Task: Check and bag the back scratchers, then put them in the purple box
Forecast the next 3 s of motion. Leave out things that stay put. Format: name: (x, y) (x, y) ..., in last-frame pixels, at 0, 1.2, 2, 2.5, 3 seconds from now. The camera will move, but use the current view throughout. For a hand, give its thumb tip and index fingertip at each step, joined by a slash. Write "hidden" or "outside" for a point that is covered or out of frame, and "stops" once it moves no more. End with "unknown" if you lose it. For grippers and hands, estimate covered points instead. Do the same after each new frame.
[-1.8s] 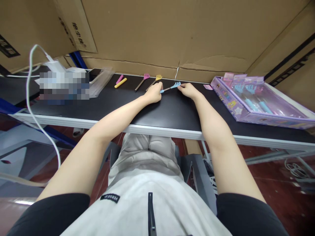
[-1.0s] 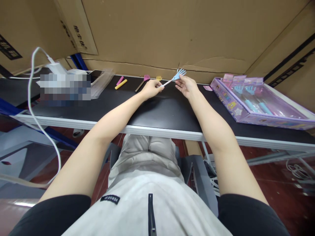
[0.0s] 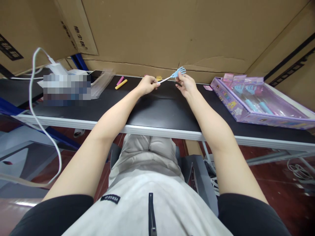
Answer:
blue telescopic back scratcher: (165, 80) (168, 76) (171, 74) (166, 76) (171, 71)
left hand: (160, 85)/(158, 87) (151, 83)/(149, 85) (138, 79)/(137, 80) (155, 82)/(153, 86) (143, 77)/(142, 80)
right hand: (173, 66)/(179, 77) (183, 63)/(185, 76) (211, 58)/(201, 72) (176, 62)/(176, 75) (203, 63)/(197, 71)

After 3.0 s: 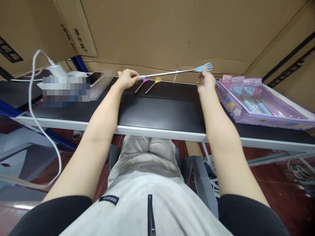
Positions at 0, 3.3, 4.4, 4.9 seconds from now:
blue telescopic back scratcher: (170, 73) (167, 95) stops
small pink card: (207, 89) (207, 89) (206, 88) (199, 87)
right hand: (201, 64)/(196, 72) (211, 91)/(209, 90) (210, 93)/(210, 90) (200, 89)/(201, 89)

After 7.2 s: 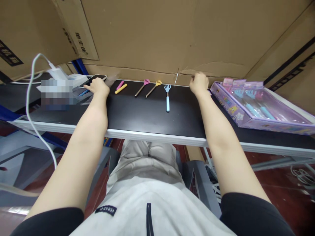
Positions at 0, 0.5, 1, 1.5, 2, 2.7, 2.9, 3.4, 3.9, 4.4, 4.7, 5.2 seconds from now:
blue telescopic back scratcher: (168, 98) (168, 98) (168, 98) (168, 98) (168, 98) (168, 98) (168, 98) (173, 100) (180, 93) (170, 90) (172, 91) (168, 94)
clear plastic sleeve: (106, 83) (120, 80) (136, 76) (137, 93) (137, 92) (137, 94) (135, 91) (125, 89) stops
right hand: (192, 78)/(190, 78) (147, 87)/(149, 70) (150, 86)/(144, 84) (159, 93)/(157, 92) (159, 95)/(162, 92) (155, 93)/(162, 92) (161, 87)/(164, 92) (171, 102)/(173, 98) (182, 98)/(181, 96) (174, 95)/(177, 93) (176, 93)/(179, 91) (173, 94)/(175, 93)

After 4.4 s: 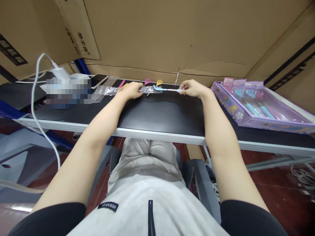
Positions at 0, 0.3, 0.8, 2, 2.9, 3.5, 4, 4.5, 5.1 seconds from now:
blue telescopic back scratcher: (171, 90) (172, 90) (169, 93) (153, 93) (140, 93) (141, 92) (153, 88) (161, 97) (158, 96)
clear plastic sleeve: (125, 90) (126, 90) (126, 90) (135, 93) (139, 93) (142, 91) (155, 90) (160, 99) (157, 98)
left hand: (140, 93)/(142, 91) (140, 94)/(141, 92) (141, 95)/(142, 94) (145, 96)/(146, 95) (148, 97)/(152, 96) (148, 95)/(151, 96) (159, 93)/(162, 93) (156, 101)/(161, 100) (153, 100)/(160, 102)
right hand: (175, 94)/(178, 92) (176, 92)/(180, 90) (173, 93)/(176, 92) (167, 95)/(171, 94) (152, 99)/(160, 98) (153, 98)/(160, 98) (155, 102)/(162, 98) (156, 104)/(158, 106) (152, 107)/(154, 108)

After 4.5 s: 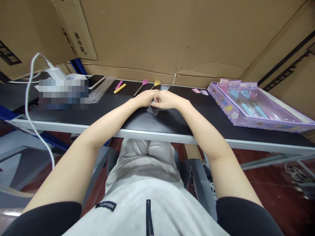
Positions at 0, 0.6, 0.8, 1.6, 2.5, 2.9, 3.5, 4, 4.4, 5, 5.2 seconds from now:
blue telescopic back scratcher: (158, 97) (156, 97) (155, 96) (151, 98) (150, 98) (151, 98) (151, 99) (149, 99) (147, 98) (140, 100) (139, 100)
clear plastic sleeve: (158, 99) (155, 99) (154, 98) (152, 98) (151, 98) (153, 98) (151, 99) (149, 99) (147, 98) (139, 101) (138, 101)
pink header label: hidden hidden hidden hidden (203, 87) (180, 85) (174, 90) (173, 90) (172, 91) (172, 87) (171, 86)
left hand: (153, 101)/(159, 101) (150, 101)/(157, 102) (152, 100)/(157, 101) (149, 98)/(154, 99) (146, 98)/(154, 99) (146, 99)/(153, 99) (145, 99)/(152, 100) (143, 97)/(149, 100) (154, 92)/(158, 91) (169, 87)/(168, 88) (167, 87)/(166, 88)
right hand: (154, 104)/(156, 106) (150, 107)/(152, 109) (151, 105)/(152, 107) (204, 91)/(208, 90) (198, 82)/(201, 85) (178, 84)/(182, 84) (176, 90)/(176, 90) (176, 90)/(176, 91) (174, 92)/(174, 90) (174, 88)/(177, 85) (173, 87)/(176, 85)

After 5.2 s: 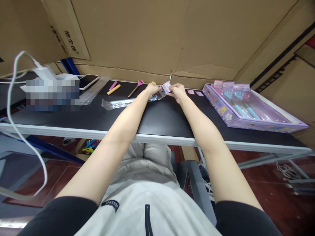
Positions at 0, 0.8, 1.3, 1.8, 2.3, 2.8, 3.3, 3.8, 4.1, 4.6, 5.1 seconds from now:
blue telescopic back scratcher: (134, 101) (134, 101) (133, 101) (133, 101) (133, 101) (134, 101) (135, 100) (135, 101) (136, 101) (155, 96) (160, 80)
clear plastic sleeve: (133, 102) (133, 101) (132, 101) (132, 101) (132, 101) (133, 101) (134, 101) (134, 102) (135, 102) (155, 96) (160, 80)
pink header label: (166, 87) (165, 88) (166, 90) (166, 92) (166, 92) (166, 93) (165, 95) (164, 93) (165, 93) (174, 80) (142, 54)
left hand: (162, 88)/(161, 89) (162, 89)/(161, 90) (163, 89)/(163, 90) (163, 89)/(163, 90) (164, 89)/(164, 88) (163, 89)/(163, 90) (164, 90)/(164, 90) (161, 89)/(162, 90) (162, 93)/(162, 91) (163, 92)/(163, 88) (158, 71)/(154, 69)
right hand: (169, 88)/(171, 86) (166, 91)/(170, 88) (166, 89)/(166, 89) (164, 92)/(165, 90) (166, 93)/(169, 91) (166, 91)/(167, 90) (166, 92)/(167, 90) (163, 85)/(165, 91) (166, 92)/(167, 92) (178, 79)/(179, 78) (159, 87)/(157, 79)

